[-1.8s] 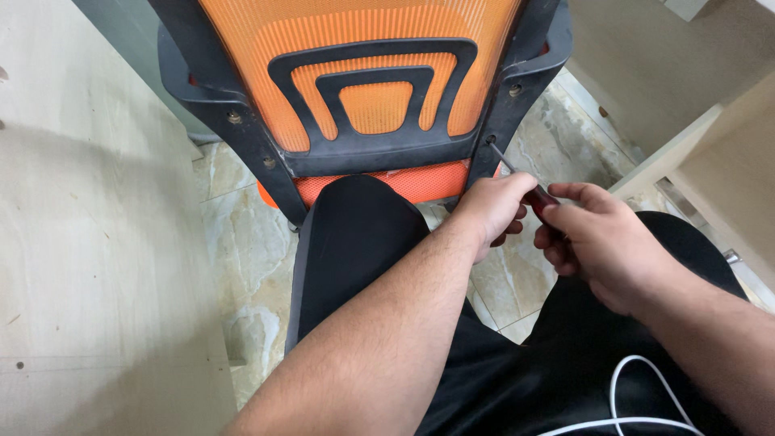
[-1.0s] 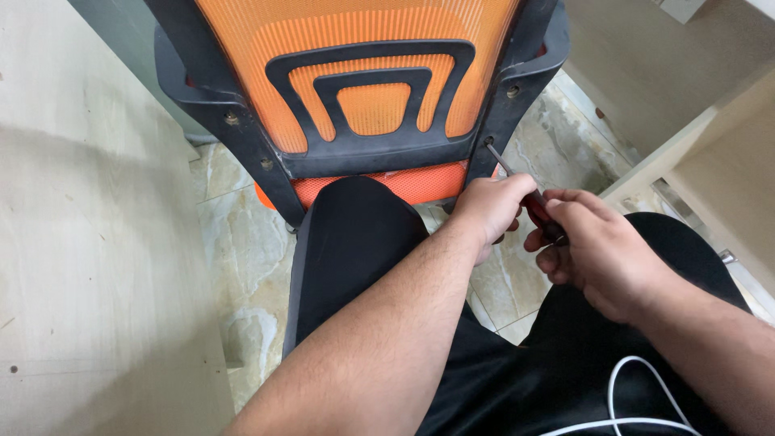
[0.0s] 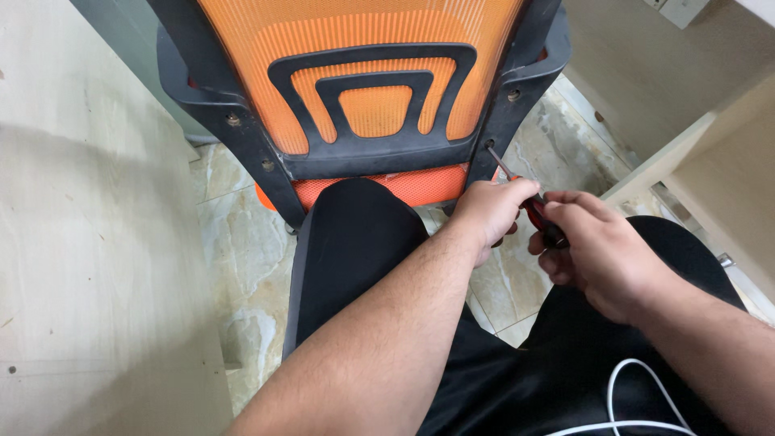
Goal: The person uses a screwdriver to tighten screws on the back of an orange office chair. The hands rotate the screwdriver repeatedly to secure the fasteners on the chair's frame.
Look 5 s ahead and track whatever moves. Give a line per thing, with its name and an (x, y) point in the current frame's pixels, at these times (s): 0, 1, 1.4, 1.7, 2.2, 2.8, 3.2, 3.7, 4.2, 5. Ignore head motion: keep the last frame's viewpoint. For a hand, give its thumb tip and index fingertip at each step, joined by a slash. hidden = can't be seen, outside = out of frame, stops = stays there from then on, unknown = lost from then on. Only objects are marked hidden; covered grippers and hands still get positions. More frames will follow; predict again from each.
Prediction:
red and black screwdriver: (534, 205) (535, 203) (535, 203) (537, 201) (532, 206) (530, 205) (560, 175) (574, 167) (559, 173) (556, 170)
left hand: (537, 183)/(534, 203) (533, 184)/(535, 201) (534, 181)/(531, 200) (539, 181)/(537, 206) (536, 180)/(533, 211) (528, 180)/(515, 211) (506, 186)/(496, 188) (500, 170)/(485, 183) (510, 195)/(493, 209) (505, 184)/(487, 198)
right hand: (551, 207)/(537, 200) (552, 205)/(534, 211) (554, 203)/(535, 218) (539, 218)/(540, 206) (533, 219)/(523, 224) (550, 219)/(537, 227) (588, 194)/(570, 203) (606, 184)/(589, 199) (583, 182)/(551, 192) (577, 176)/(556, 189)

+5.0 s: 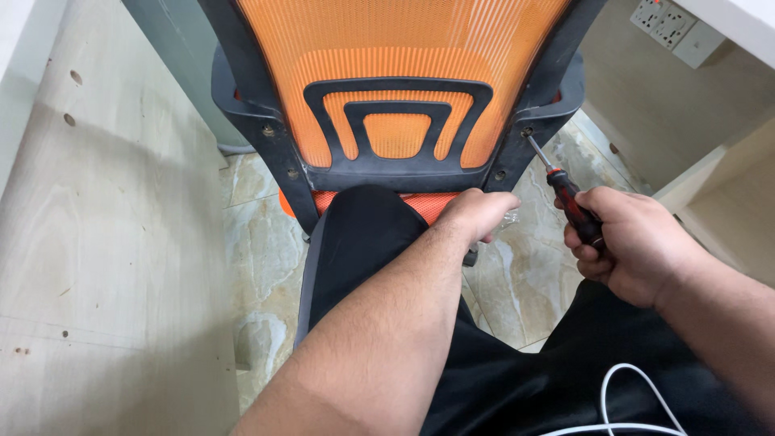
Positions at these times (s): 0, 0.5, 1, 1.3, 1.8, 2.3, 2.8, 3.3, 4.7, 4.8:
red and black screwdriver: (564, 190) (557, 189) (546, 201) (547, 197) (550, 195) (554, 195) (555, 191) (556, 190) (546, 193) (548, 193)
left hand: (515, 200)/(498, 213) (504, 199)/(479, 195) (546, 178)/(547, 196) (557, 181)/(553, 198) (567, 182)/(559, 199) (559, 173)/(555, 190) (561, 175)/(562, 189) (560, 180)/(560, 192) (553, 186)/(555, 199) (553, 191)/(554, 205)
right hand: (584, 197)/(563, 208) (570, 205)/(559, 211) (569, 206)/(543, 219) (567, 202)/(560, 216) (557, 217)/(555, 233) (578, 210)/(561, 221) (574, 205)/(548, 226) (575, 198)/(552, 216) (571, 217)/(543, 232) (575, 216)/(558, 227)

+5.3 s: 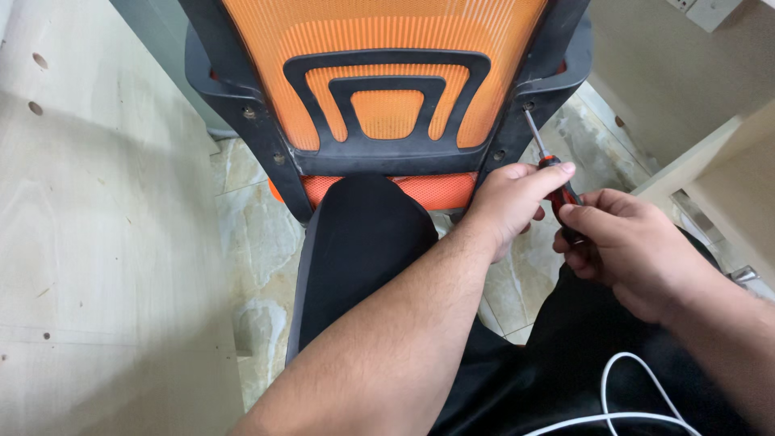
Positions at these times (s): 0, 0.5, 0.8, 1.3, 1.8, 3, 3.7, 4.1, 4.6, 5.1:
right hand: (570, 210)/(566, 217) (585, 200)/(576, 210) (596, 201)/(559, 216) (588, 195)/(554, 209) (593, 196)/(572, 211) (602, 199)/(578, 211) (576, 205)/(578, 211) stops

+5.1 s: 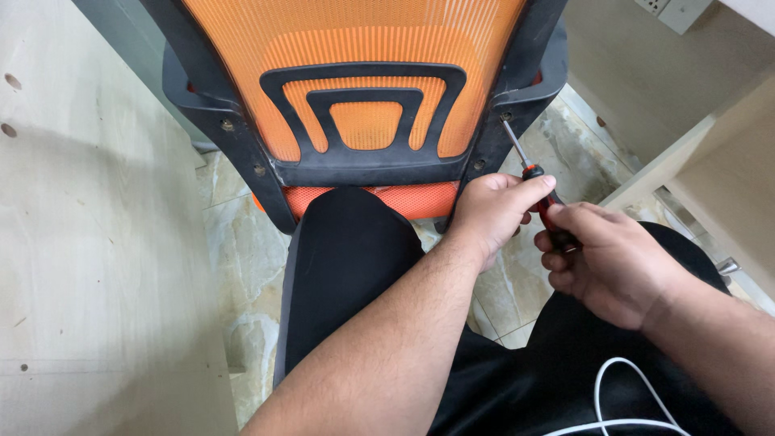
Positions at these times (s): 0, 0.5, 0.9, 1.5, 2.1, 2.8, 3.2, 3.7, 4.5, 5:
right hand: (560, 210)/(550, 223) (563, 207)/(534, 224) (561, 211)/(548, 221) (562, 210)/(545, 223) (562, 203)/(537, 218) (563, 206)/(536, 212) (568, 200)/(551, 213) (567, 204)/(547, 224) (540, 208)/(537, 217) (543, 218)/(552, 224)

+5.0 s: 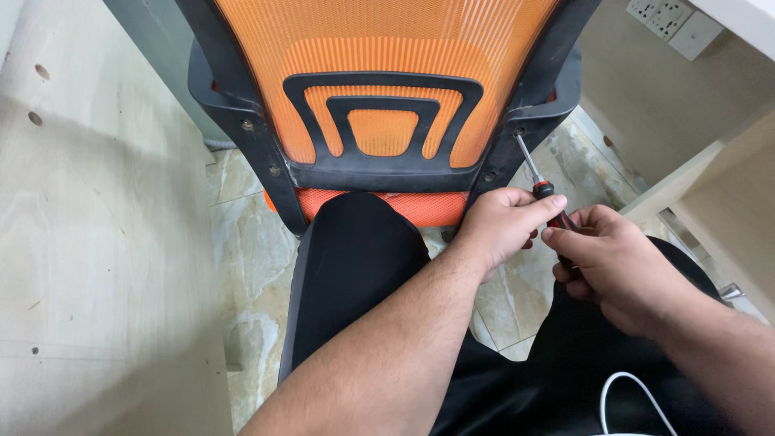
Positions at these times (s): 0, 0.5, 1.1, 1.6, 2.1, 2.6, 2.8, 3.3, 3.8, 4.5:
left hand: (561, 201)/(550, 215) (557, 195)/(549, 212) (549, 197)/(544, 213) (546, 194)/(540, 214) (549, 191)/(539, 214) (551, 198)/(541, 220) (555, 195)/(545, 214) (548, 191)/(542, 207) (551, 190)/(548, 210) (550, 203)/(543, 216)
right hand: (549, 230)/(557, 235) (556, 225)/(553, 232) (561, 228)/(530, 238) (567, 228)/(543, 241) (565, 229)/(542, 241) (556, 233)/(550, 240) (564, 227)/(546, 240) (558, 223)/(524, 233) (559, 218)/(534, 230) (566, 229)/(541, 243)

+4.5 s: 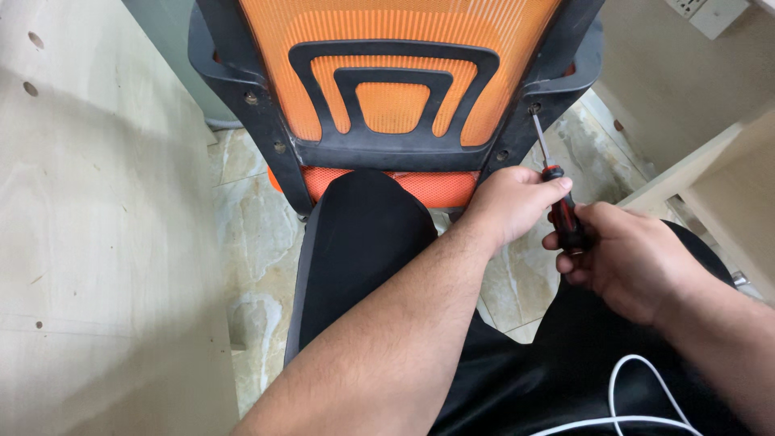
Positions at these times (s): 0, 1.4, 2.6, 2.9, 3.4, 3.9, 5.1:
red and black screwdriver: (557, 187) (564, 181) (562, 177) (565, 181) stops
left hand: (568, 183)/(559, 198) (573, 178)/(571, 191) (579, 169)/(559, 190) (577, 179)/(558, 191) (579, 177)/(565, 194) (575, 172)/(565, 190) (582, 181)/(566, 190)
right hand: (584, 210)/(557, 225) (582, 201)/(574, 201) (592, 195)/(565, 206) (569, 205)/(580, 203) (576, 216)/(589, 206) (574, 206)/(577, 203) (575, 203)/(581, 192)

